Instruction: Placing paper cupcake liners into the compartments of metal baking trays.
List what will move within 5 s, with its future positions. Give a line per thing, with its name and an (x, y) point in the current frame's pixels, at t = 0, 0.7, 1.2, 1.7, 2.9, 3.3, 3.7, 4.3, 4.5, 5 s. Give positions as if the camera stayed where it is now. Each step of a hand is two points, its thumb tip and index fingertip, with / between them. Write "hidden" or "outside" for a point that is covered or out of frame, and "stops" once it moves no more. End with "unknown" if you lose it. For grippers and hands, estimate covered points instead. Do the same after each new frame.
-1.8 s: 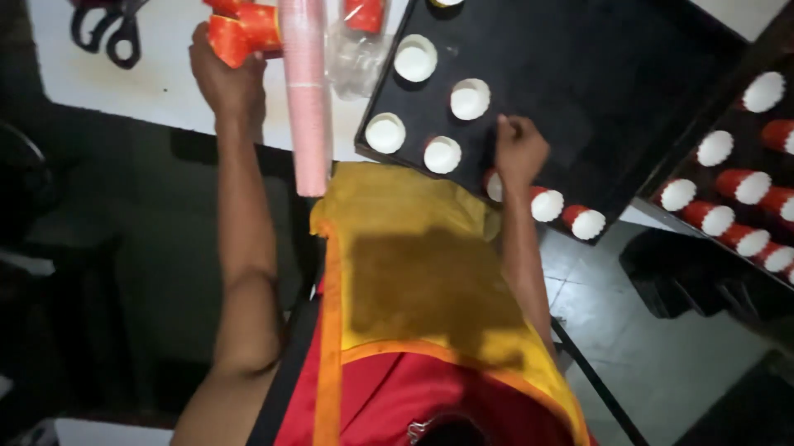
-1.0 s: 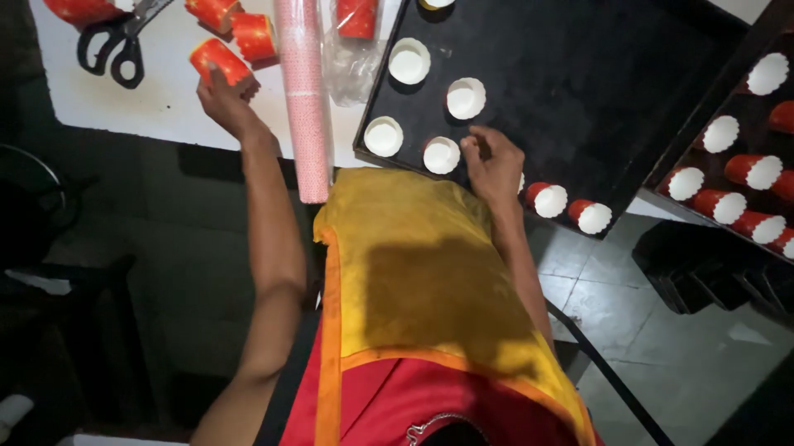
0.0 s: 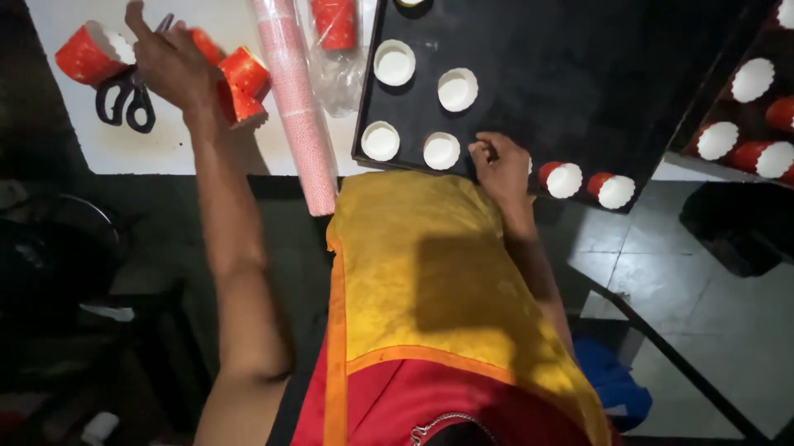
small stack of red cupcake liners: (242, 107) (242, 107) (242, 107) (242, 107) (242, 107) (242, 107) (242, 107) (230, 115) (224, 110) (440, 113)
red paper cupcake liner: (246, 72) (246, 72) (246, 72) (233, 42) (507, 119) (507, 112) stops
red paper cupcake liner: (205, 46) (220, 38) (193, 29) (177, 3) (380, 81) (402, 100) (433, 143) (560, 111) (556, 134) (556, 134)
left hand: (176, 28)/(156, 12) (228, 93)/(234, 55) (213, 84)/(217, 54) (194, 33)/(195, 33) (385, 119)/(390, 96) (398, 128)/(408, 104) (431, 185)/(448, 169) (248, 115)/(206, 108) (230, 112)/(210, 111) (437, 141)/(417, 84)
right hand: (474, 146)/(481, 134) (470, 147)/(475, 136) (472, 151)/(477, 140) (484, 146)/(490, 138) (522, 123)/(526, 120) (516, 116)/(523, 121) (443, 155)/(441, 150) (577, 118)/(577, 119) (584, 125)/(585, 128) (439, 142)/(433, 134)

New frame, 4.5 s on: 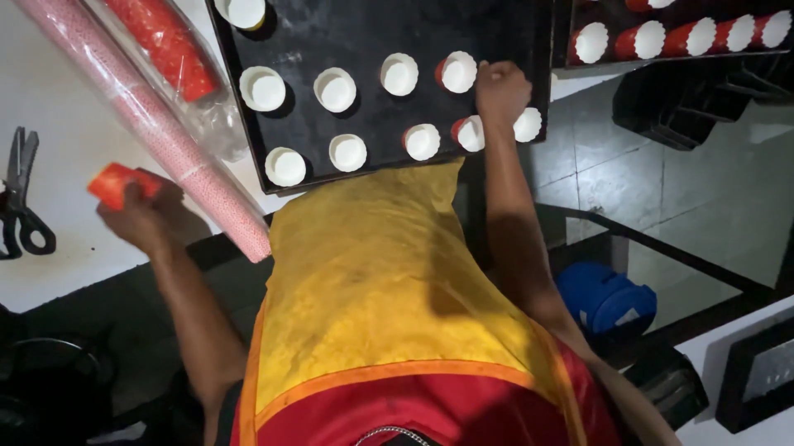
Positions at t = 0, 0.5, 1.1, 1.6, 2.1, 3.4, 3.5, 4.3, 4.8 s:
small stack of red cupcake liners: (123, 186) (305, 126) (328, 168) (281, 159) (279, 168) (268, 165) (261, 168) (279, 161) (272, 165)
red paper cupcake liner: hidden hidden hidden (521, 68) (509, 87) (511, 93) stops
red paper cupcake liner: hidden hidden hidden hidden hidden (323, 22) (320, 30) (311, 35) (311, 35)
left hand: (130, 186)/(112, 191) (323, 148)/(281, 98) (343, 178)/(321, 141) (294, 162)/(272, 130) (303, 167)/(282, 136) (285, 146)/(277, 127) (279, 149)/(270, 130) (294, 140)/(294, 123) (281, 140)/(281, 125)
right hand: (482, 66)/(484, 68) (330, 147)/(322, 140) (357, 180)/(377, 169) (523, 83)/(524, 79) (500, 104)/(505, 91) (347, 52)/(332, 46) (345, 54)/(328, 50) (321, 167)/(315, 156) (371, 83)/(373, 79)

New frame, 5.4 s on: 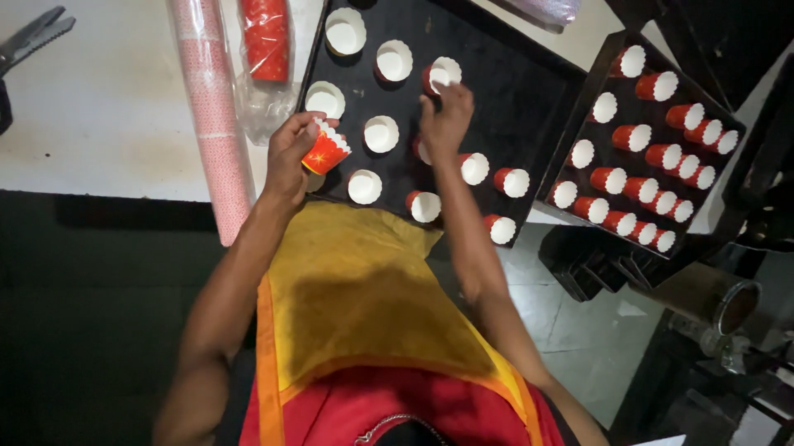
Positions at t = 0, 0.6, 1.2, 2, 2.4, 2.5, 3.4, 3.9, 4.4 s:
stack of red cupcake liners: hidden hidden outside outside outside outside (405, 177) (438, 208) (394, 179)
red paper cupcake liner: (442, 76) (455, 92) stops
red paper cupcake liner: hidden (471, 112) (491, 111) (509, 127) stops
left hand: (312, 125)/(323, 116) (317, 125)/(307, 114) (244, 126)/(190, 106) outside (12, 75)/outside (9, 61)/outside (375, 187)/(349, 141) (415, 228)/(421, 173) (388, 200)/(371, 139)
right hand: (422, 100)/(432, 86) (464, 133)/(461, 127) (475, 122)/(486, 112) (459, 148)/(462, 145) (435, 174)/(440, 171) (428, 177)/(433, 173) (411, 201)/(420, 178) (417, 223)/(429, 219) (531, 154)/(529, 151)

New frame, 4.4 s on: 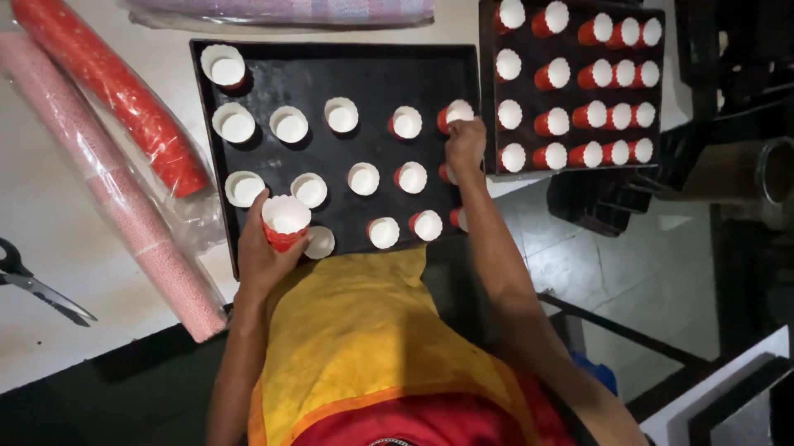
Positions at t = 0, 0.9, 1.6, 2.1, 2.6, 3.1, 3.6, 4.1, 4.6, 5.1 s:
stack of red cupcake liners: (285, 222) (334, 222) (269, 226) (271, 225) (267, 228) (265, 231) (257, 239) (250, 241) (254, 228) (295, 223)
red paper cupcake liner: (455, 116) (464, 134) stops
red paper cupcake liner: hidden hidden (454, 126) (448, 131) (453, 136) (374, 78) (350, 92) (421, 80) (481, 89) (475, 81)
left hand: (311, 238)/(265, 192) (350, 243)/(329, 200) (297, 238)/(258, 203) (299, 239)/(261, 202) (298, 239)/(258, 204) (298, 241)/(259, 207) (293, 245)/(251, 212) (287, 247)/(242, 214) (290, 237)/(229, 204) (326, 237)/(282, 184)
right hand: (451, 129)/(449, 127) (341, 243)/(345, 229) (447, 139)/(448, 139) (441, 143)/(443, 141) (438, 148)/(442, 146) (373, 98)/(370, 97) (361, 109)/(348, 109) (419, 101)/(414, 97) (468, 99)/(472, 92) (318, 234)/(308, 224)

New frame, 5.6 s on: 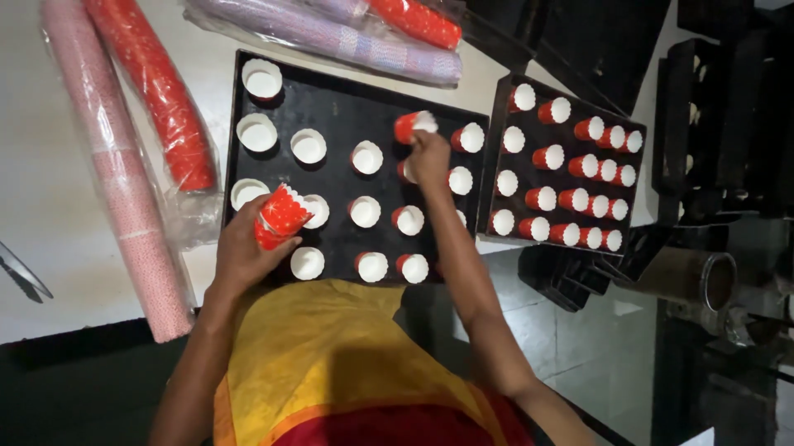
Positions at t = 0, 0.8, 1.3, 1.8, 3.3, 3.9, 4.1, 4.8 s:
stack of red cupcake liners: (283, 216) (309, 224) (276, 233) (263, 239) (264, 232) (268, 235) (270, 236) (108, 250)
red paper cupcake liner: hidden hidden (396, 115) (379, 113) (387, 113) stops
red paper cupcake liner: hidden hidden hidden hidden hidden hidden (283, 210) (329, 113)
left hand: (300, 241)/(272, 195) (324, 247)/(306, 199) (298, 248)/(270, 204) (290, 251)/(253, 211) (287, 246)/(249, 203) (296, 246)/(262, 209) (296, 245)/(262, 208) (149, 230)/(84, 233)
right hand: (414, 140)/(411, 135) (330, 233)/(325, 223) (383, 135)/(382, 132) (376, 130)/(370, 120) (294, 190)/(289, 184) (290, 246)/(287, 237) (300, 223)/(306, 215) (335, 132)/(326, 120)

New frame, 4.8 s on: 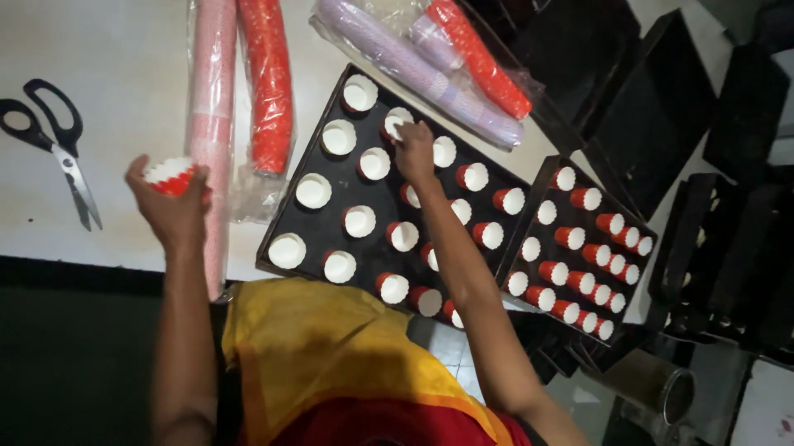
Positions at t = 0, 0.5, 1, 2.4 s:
stack of red cupcake liners: (170, 178) (149, 159) (157, 149) (165, 149)
left hand: (213, 173)/(154, 156) (182, 150)/(127, 142) (192, 144)/(125, 134) (190, 141)/(134, 131)
right hand: (396, 142)/(393, 129) (433, 218)/(437, 212) (455, 242)/(457, 240) (445, 243)/(447, 241)

